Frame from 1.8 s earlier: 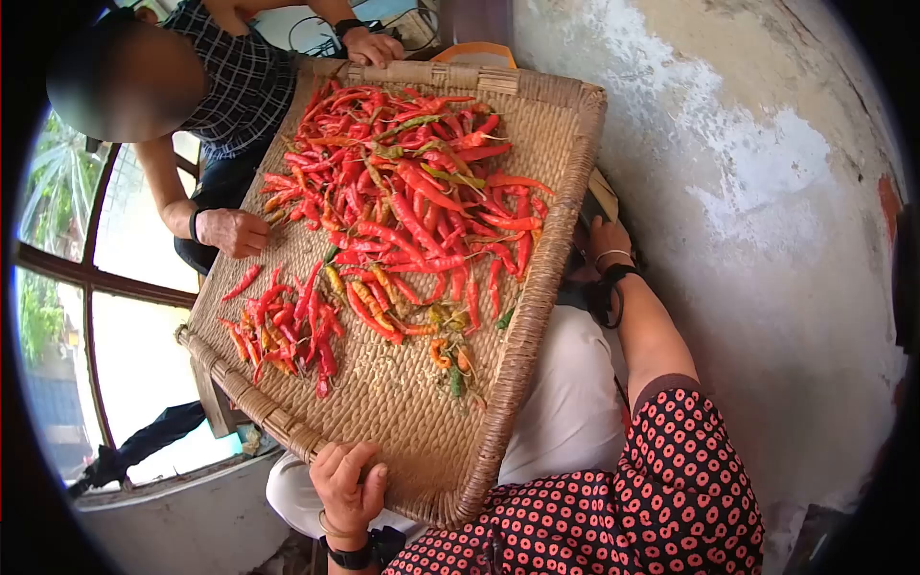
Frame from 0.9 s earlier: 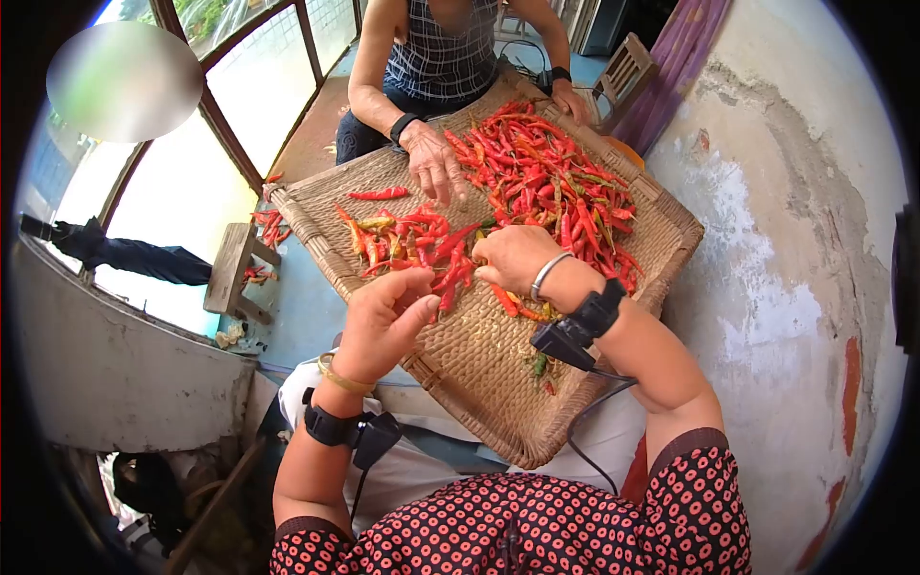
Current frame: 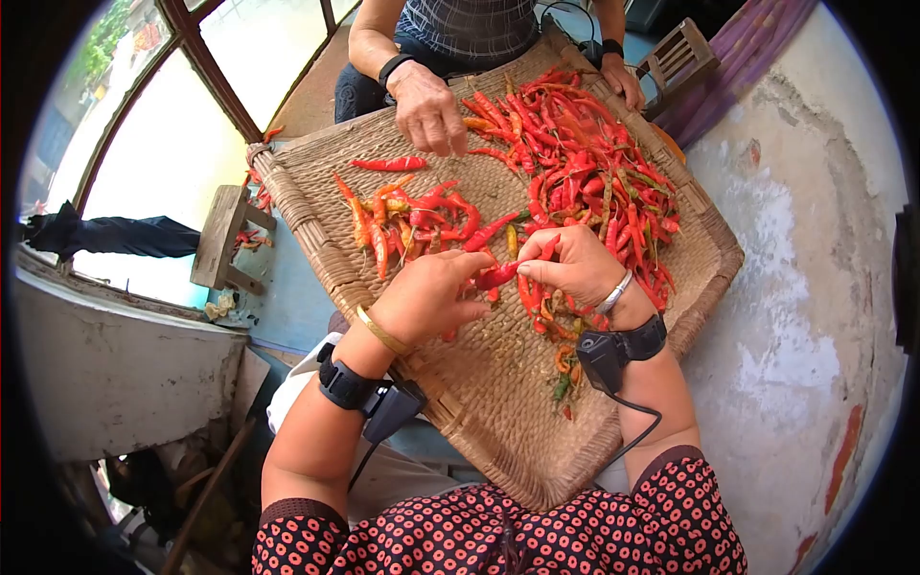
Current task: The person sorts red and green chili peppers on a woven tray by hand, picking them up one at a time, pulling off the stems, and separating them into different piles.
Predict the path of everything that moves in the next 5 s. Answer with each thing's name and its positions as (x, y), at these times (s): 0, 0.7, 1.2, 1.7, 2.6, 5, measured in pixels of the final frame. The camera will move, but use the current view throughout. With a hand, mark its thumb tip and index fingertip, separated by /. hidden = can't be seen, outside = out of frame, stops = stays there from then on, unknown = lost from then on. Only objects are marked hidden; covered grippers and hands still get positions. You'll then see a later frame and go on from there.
plump red chili pepper: (497, 276) (491, 268) (516, 257) hidden hidden hidden
left hand: (479, 306)/(493, 259) (487, 294)/(476, 294) (481, 281)/(474, 278) (465, 280)/(456, 273) (666, 486)/(592, 296) (478, 290)/(478, 287)
right hand: (521, 269)/(524, 272) (600, 187)/(616, 163) (542, 250)/(534, 247) (497, 240)/(488, 212) (652, 393)/(653, 390) unknown

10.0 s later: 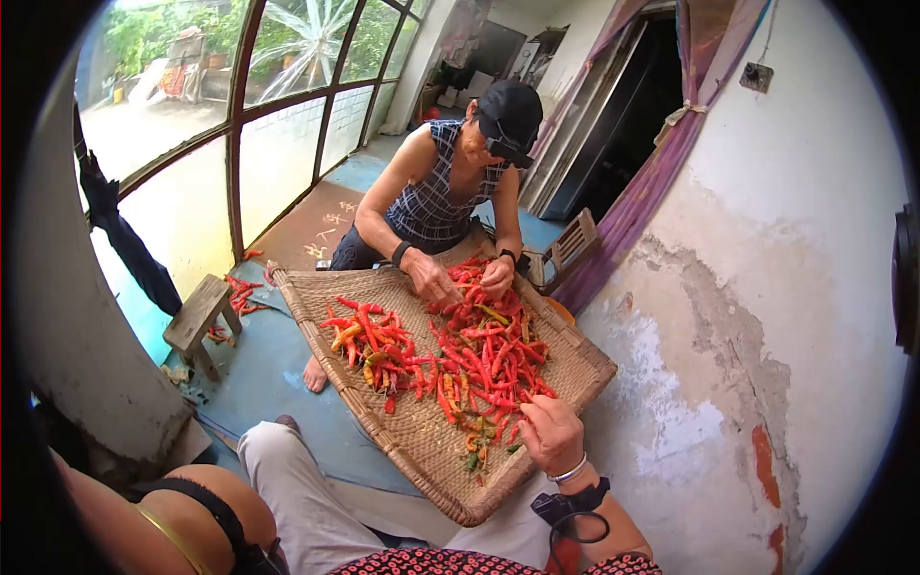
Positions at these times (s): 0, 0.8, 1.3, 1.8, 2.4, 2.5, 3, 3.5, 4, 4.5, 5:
yellow-green chili pepper: (381, 356) (394, 361) (402, 363) (418, 368) (441, 361) hidden hidden hidden hidden hidden hidden
right hand: (524, 423)/(528, 404) (391, 373)/(398, 362) (408, 367)/(407, 358) (425, 373)/(420, 364) (439, 371)/(446, 355) (418, 386)/(421, 372) (436, 373)/(434, 371) (416, 369)/(415, 345) (424, 364)/(419, 360) (435, 371)/(426, 352) (484, 348)/(490, 337)

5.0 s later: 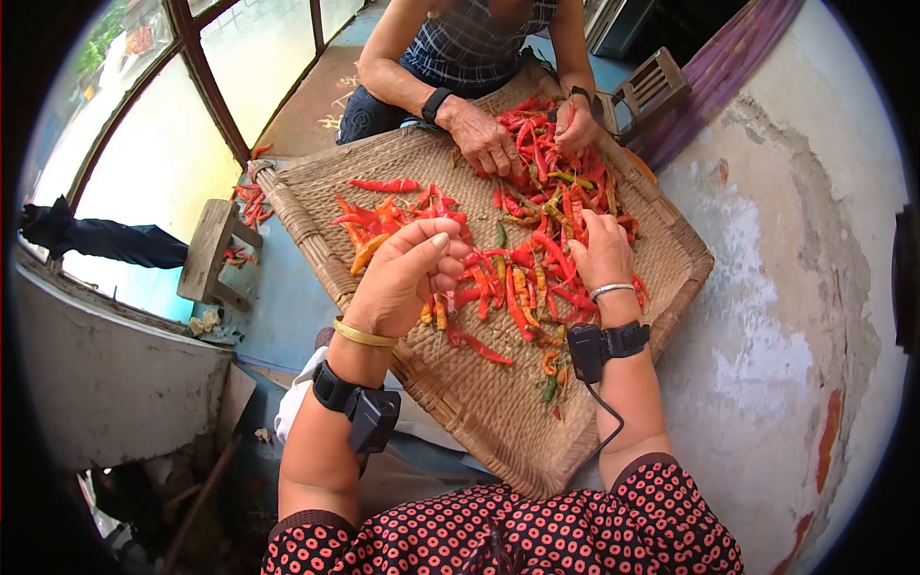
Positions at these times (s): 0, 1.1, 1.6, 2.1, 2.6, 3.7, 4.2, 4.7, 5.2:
slender red chili pepper: (489, 254) (489, 254) (496, 279) hidden hidden hidden hidden hidden hidden
large red chili pepper: hidden hidden hidden hidden hidden (481, 285) (514, 280) (507, 279) (500, 269)
left hand: (444, 240)/(457, 232) (464, 295)/(460, 285) (471, 300)/(467, 291) (466, 296)/(460, 290) (470, 296)/(471, 275) (470, 299)/(473, 271) (501, 297)/(495, 297) (500, 308)/(497, 283) (499, 283)/(501, 280)
right hand: (568, 239)/(576, 223) (501, 258)/(503, 231) (519, 271)/(516, 264) (499, 276)/(507, 267) (514, 296)/(519, 294) (503, 283)/(499, 277) (503, 293)/(494, 270) (522, 264)/(524, 263) (513, 282)/(508, 281)

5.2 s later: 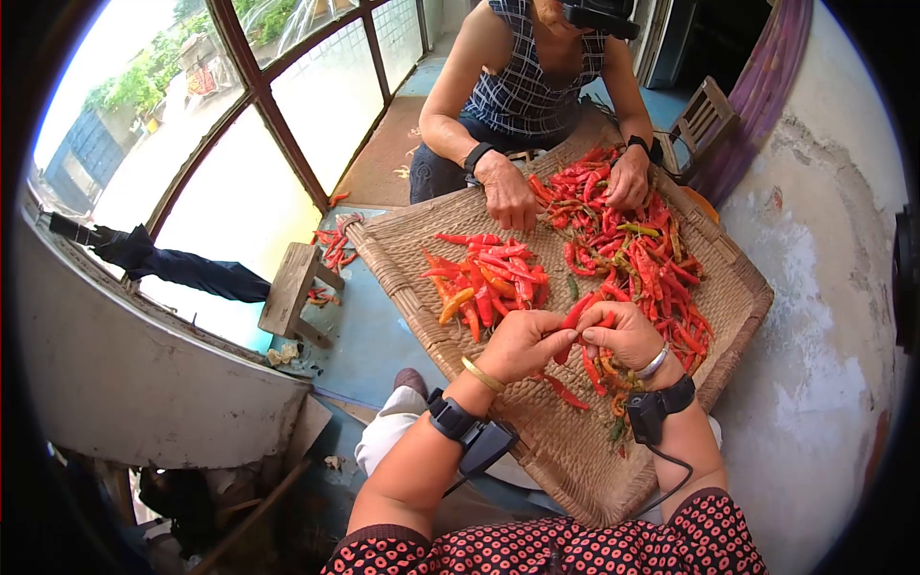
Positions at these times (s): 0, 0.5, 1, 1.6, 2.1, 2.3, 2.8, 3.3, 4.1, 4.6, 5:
large red chili pepper: (574, 319) (535, 284) (539, 295) (533, 281) (555, 299) (584, 299) hidden hidden hidden hidden hidden
small red chili pepper: (604, 322) (674, 273) hidden hidden hidden hidden hidden hidden hidden hidden hidden
short red chili pepper: hidden hidden hidden hidden hidden hidden hidden hidden hidden (548, 348) (603, 316)
left hand: (573, 331)/(574, 328) (545, 296)/(552, 302) (549, 305)/(551, 313) (543, 297)/(548, 304) (558, 313)/(559, 315) (556, 316)/(555, 316) (534, 362)/(534, 348) (530, 346)/(531, 336) (547, 342)/(543, 330) (532, 350)/(529, 344) (546, 364)/(544, 356)
right hand: (584, 330)/(580, 329) (680, 269)/(679, 259) (571, 333)/(577, 319) (556, 370)/(562, 358) (553, 347)/(545, 350) (587, 317)/(581, 327) (546, 368)/(548, 347) (547, 359)/(546, 350) (647, 277)/(654, 268) (551, 375)/(554, 367) (623, 300)/(624, 295)

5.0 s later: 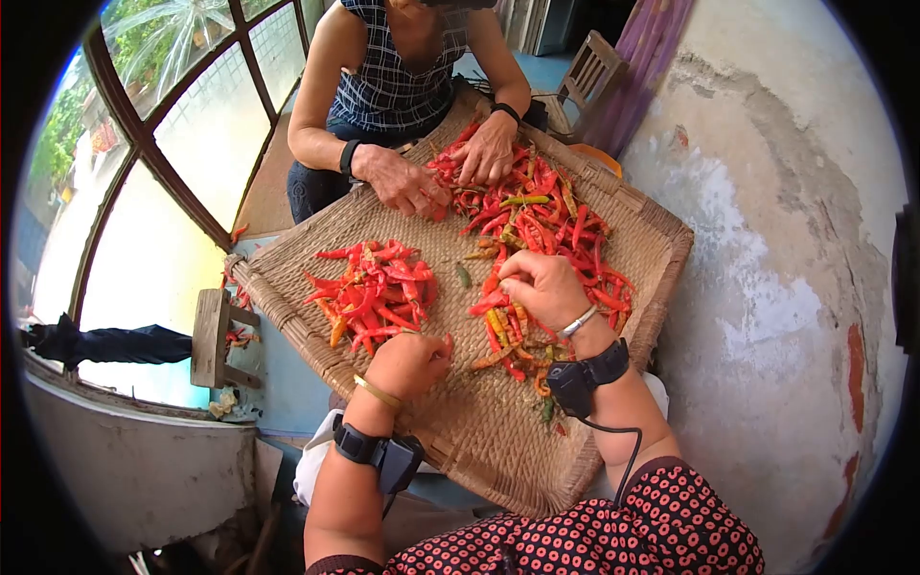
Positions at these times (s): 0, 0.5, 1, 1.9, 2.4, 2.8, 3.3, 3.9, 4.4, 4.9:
long red chili pepper: hidden hidden hidden (498, 353) (498, 353) (498, 353) (508, 367) (512, 298) (528, 247) (528, 247)
pointed red chili pepper: hidden hidden hidden hidden hidden hidden (437, 338) (437, 332) (450, 343) (453, 350)
left hand: (445, 364)/(442, 356) (438, 349)/(433, 345) (422, 332)/(418, 326) (435, 337)/(435, 311) (409, 328)/(402, 317) (409, 348)/(408, 333) (426, 351)/(432, 343) (430, 342)/(435, 328) (440, 349)/(447, 341) (440, 355)/(446, 342)
right hand: (507, 282)/(508, 276) (454, 349)/(452, 345) (448, 354)/(448, 348) (493, 319)/(495, 312) (484, 320)/(484, 307) (518, 309)/(512, 304) (514, 332)/(518, 325) (522, 290)/(528, 292) (499, 300)/(503, 291) (550, 248)/(556, 239)

